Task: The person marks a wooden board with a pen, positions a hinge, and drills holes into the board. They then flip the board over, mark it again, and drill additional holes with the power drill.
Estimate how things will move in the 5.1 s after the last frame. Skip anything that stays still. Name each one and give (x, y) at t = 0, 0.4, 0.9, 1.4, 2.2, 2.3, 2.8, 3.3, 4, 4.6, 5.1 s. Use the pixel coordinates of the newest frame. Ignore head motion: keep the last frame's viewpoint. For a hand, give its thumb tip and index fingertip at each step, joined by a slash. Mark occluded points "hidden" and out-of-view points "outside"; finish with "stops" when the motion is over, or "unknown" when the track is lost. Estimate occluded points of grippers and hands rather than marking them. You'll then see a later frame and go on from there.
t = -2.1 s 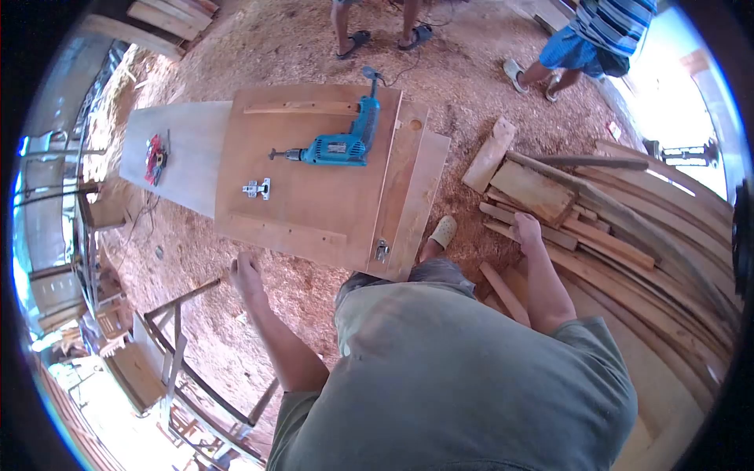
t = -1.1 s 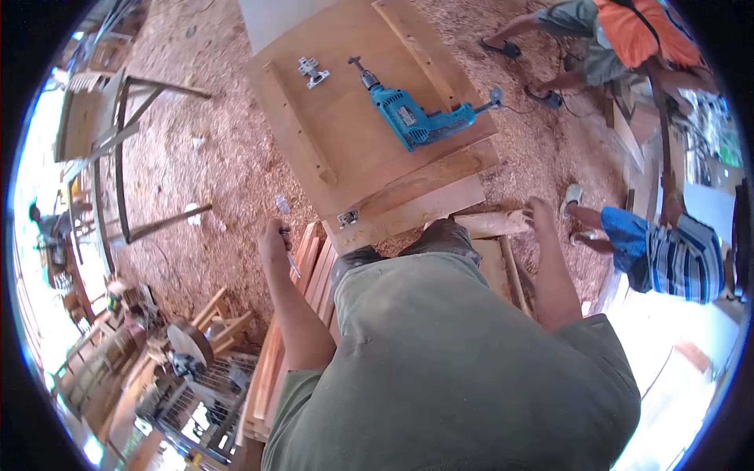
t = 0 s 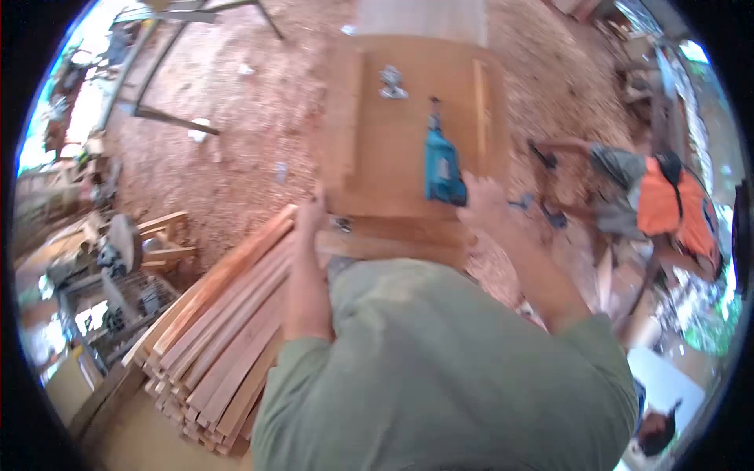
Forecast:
teal corded power drill: (444, 171) (486, 154) (537, 223) (534, 229) (543, 220) (548, 217) (548, 200) (536, 214) (547, 212) stops
brown wooden board with two battens: (412, 130) (413, 125) (417, 130) (402, 201) stops
thin silver pen with black end: (309, 182) (317, 178) (327, 172) (398, 201) (483, 204) (486, 206) (483, 197) (445, 202) (400, 208) (410, 205) (410, 209)
left hand: (324, 190)/(319, 199) (317, 190)/(312, 204) (342, 160)/(329, 175) (405, 196)/(395, 202) (493, 211)/(499, 200) (497, 216)/(503, 203) (497, 211)/(499, 196) (492, 217)/(492, 201) (461, 198)/(443, 194) (477, 203)/(453, 192) (477, 204)/(454, 196)
right hand: (469, 205)/(468, 178) (504, 203)/(502, 187) (547, 271)/(549, 260) (546, 273)/(549, 259) (572, 261)/(570, 247) (575, 256)/(576, 247) (571, 233)/(574, 234) (556, 249)/(562, 246) (566, 243)/(568, 237) (569, 244)/(571, 239) (569, 245)/(572, 244)

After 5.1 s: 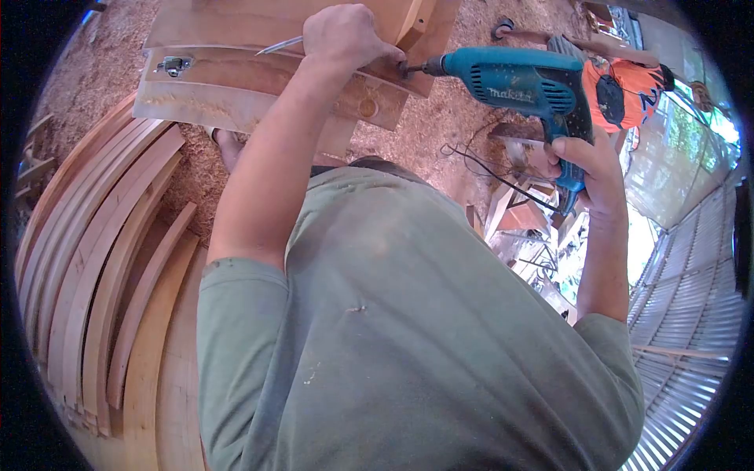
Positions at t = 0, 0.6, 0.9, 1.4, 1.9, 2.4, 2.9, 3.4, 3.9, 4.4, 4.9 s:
teal corded power drill: (528, 82) (526, 79) (524, 79) (506, 86) (524, 75) (523, 80) (523, 72) (522, 68) (519, 70) (501, 79) (496, 89)
left hand: (398, 55)/(364, 38) (398, 54)/(363, 36) (398, 55)/(364, 38) (394, 60)/(363, 36) (392, 57)/(362, 40) (391, 62)/(362, 39) (390, 62)/(361, 40) (389, 64)/(358, 42) (389, 62)/(360, 40) (385, 63)/(362, 39) (377, 43)/(352, 27)
right hand: (562, 143)/(557, 146) (562, 138)/(557, 141) (560, 138)/(556, 140) (535, 149)/(530, 131) (565, 127)/(556, 127) (564, 136)/(556, 132) (568, 125)/(556, 118) (568, 118)/(558, 114) (560, 128)/(554, 117) (527, 148)/(524, 134) (524, 155)/(520, 130)

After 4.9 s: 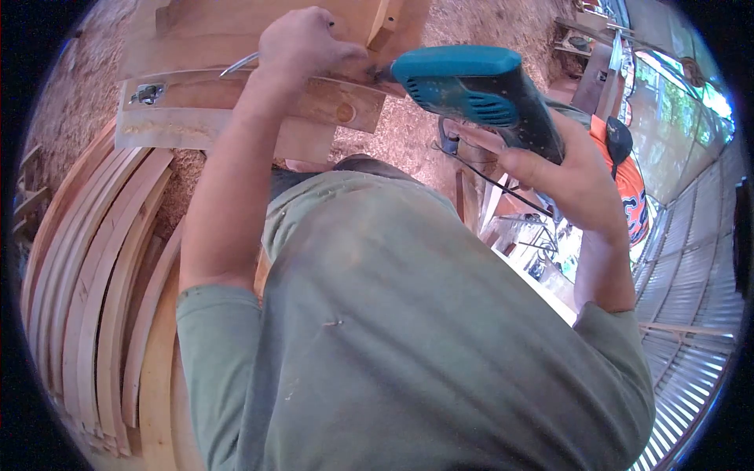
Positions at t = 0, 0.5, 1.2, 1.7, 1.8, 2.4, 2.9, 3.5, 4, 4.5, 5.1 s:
teal corded power drill: (474, 89) (475, 87) (471, 80) (478, 81) (478, 83) (476, 85) (478, 88) (467, 99) (469, 85) (479, 87) (487, 66)
thin silver pen with black end: (246, 60) hidden hidden (187, 59) (188, 60) (188, 60) (189, 61) (184, 60) (184, 59) (192, 57) (186, 27)
right hand: (506, 161)/(503, 131) (501, 140)/(499, 83) (503, 139)/(490, 73) (513, 132)/(501, 75) (514, 135)/(499, 74) (518, 137)/(493, 68) (519, 138)/(495, 70) (519, 147)/(492, 77) (522, 132)/(486, 66) (512, 142)/(502, 109) (539, 114)/(505, 60)

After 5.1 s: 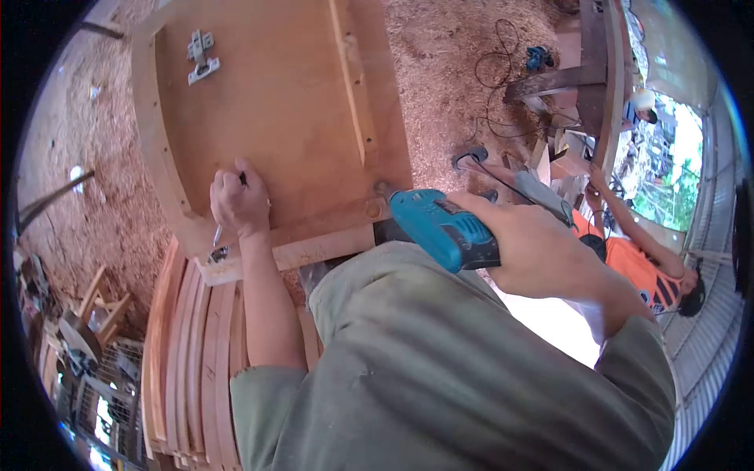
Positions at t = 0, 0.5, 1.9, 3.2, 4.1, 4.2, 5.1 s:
teal corded power drill: (442, 228) (431, 232) (441, 230) (436, 253) (436, 241) stops
left hand: (240, 160)/(241, 184) (239, 161)/(240, 187) (244, 161)/(244, 182) (237, 176)/(240, 188) stops
right hand: (490, 259)/(459, 205) (472, 263)/(444, 205) (483, 258)/(451, 212) (467, 281)/(456, 242) (465, 279)/(453, 222) (462, 276)/(453, 220) (464, 277)/(456, 228)

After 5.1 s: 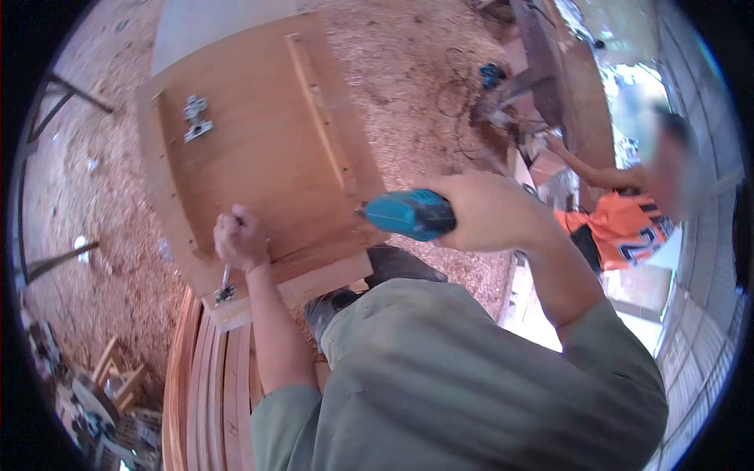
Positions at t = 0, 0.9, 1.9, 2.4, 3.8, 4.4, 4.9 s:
teal corded power drill: (409, 213) (408, 218) (456, 104) (440, 91) (646, 449) (359, 162) (170, 182)
left hand: (236, 206)/(241, 223) (241, 204)/(240, 227) (296, 359)/(302, 367) (400, 305)/(380, 280) (89, 422)/(101, 412) unknown
right hand: (445, 237)/(424, 196) (450, 247)/(428, 212) (522, 180)/(506, 147) (507, 138)/(455, 123) (652, 429)/(679, 399) (265, 308)/(264, 203) (144, 213)/(160, 193)

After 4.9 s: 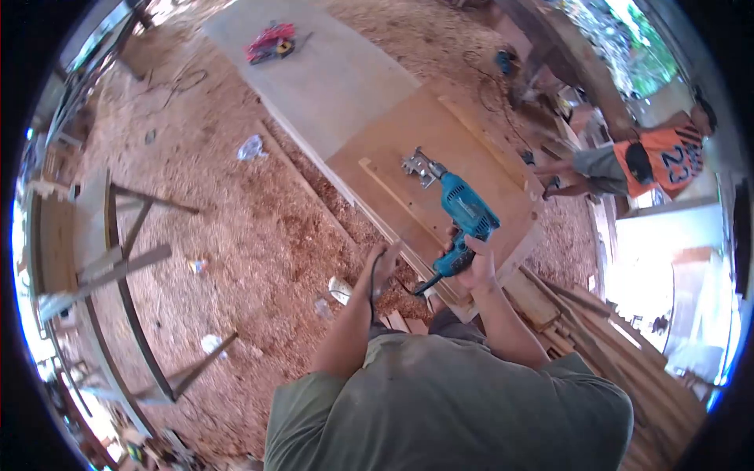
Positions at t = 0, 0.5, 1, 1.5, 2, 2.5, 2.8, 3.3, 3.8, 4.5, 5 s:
teal corded power drill: (468, 215) (482, 211) (430, 214) (356, 160) (297, 115) (291, 103) (299, 108) (291, 72) (291, 72) (291, 72) hidden
brown wooden board with two battens: (434, 188) (434, 188) (410, 166) (373, 131) (338, 102) (324, 94) (332, 94) (329, 70) stops
metal cabinet hinge: (417, 165) (417, 165) (385, 137) (360, 91) (331, 66) (324, 55) (332, 62) (329, 38) (329, 38) (329, 38) hidden
left hand: (400, 243)/(400, 255) (391, 229)/(398, 235) (342, 179)/(352, 189) (300, 107)/(295, 122) (213, 91)/(210, 102) (234, 100)/(236, 110) (250, 110)/(253, 120) (241, 109)/(242, 117) (262, 110)/(265, 112) (180, 120)/(187, 124) (127, 144)/(134, 148)
right hand: (468, 239)/(458, 226) (487, 229)/(476, 229) (498, 168)/(502, 171) (448, 166)/(447, 178) (378, 137)/(381, 155) (360, 123)/(355, 135) (367, 132)/(361, 140) (362, 98)/(370, 109) (297, 141)/(300, 157) (256, 88)/(250, 102) (253, 83)/(260, 92)

